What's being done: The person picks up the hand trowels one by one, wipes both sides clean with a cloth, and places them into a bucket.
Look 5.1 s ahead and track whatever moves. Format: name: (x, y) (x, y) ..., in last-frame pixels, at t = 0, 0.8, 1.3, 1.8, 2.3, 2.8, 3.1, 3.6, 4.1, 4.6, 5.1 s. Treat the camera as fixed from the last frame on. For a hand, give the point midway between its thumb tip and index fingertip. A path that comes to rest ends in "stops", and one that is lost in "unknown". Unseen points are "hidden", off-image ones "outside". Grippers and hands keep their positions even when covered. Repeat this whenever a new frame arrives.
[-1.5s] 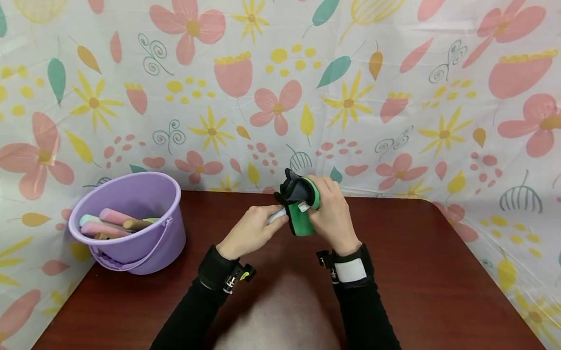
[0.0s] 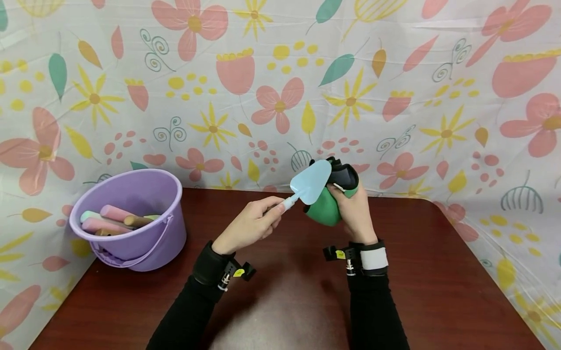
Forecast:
light blue hand trowel: (301, 193) (308, 211) (304, 211) (302, 212) (295, 199) (311, 210) (314, 217) (308, 217) (299, 209) (301, 198) (303, 204)
green and black cloth: (333, 193) (332, 193) (341, 192) (357, 189) (354, 189) (324, 189) (325, 191) (334, 190) (349, 189) (335, 193) (327, 191)
left hand: (295, 212) (300, 222) (297, 221) (295, 221) (289, 211) (299, 219) (302, 227) (296, 225) (290, 217) (291, 210) (294, 215)
right hand: (342, 178) (340, 174) (354, 172) (373, 171) (367, 174) (336, 184) (334, 183) (345, 175) (363, 171) (345, 175) (340, 176)

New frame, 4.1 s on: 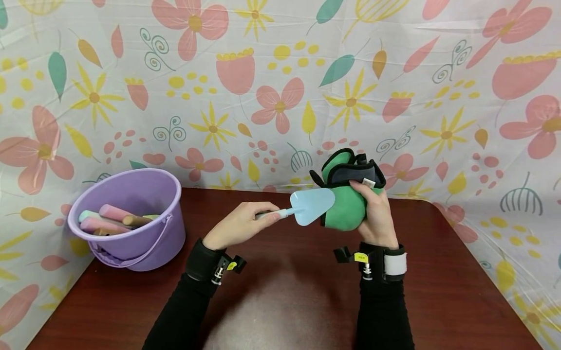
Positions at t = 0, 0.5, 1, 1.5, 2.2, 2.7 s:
green and black cloth: (349, 190) (335, 193) (327, 192) (341, 189) (357, 187) hidden
right hand: (363, 172) (345, 176) (340, 176) (354, 173) (372, 172) unknown

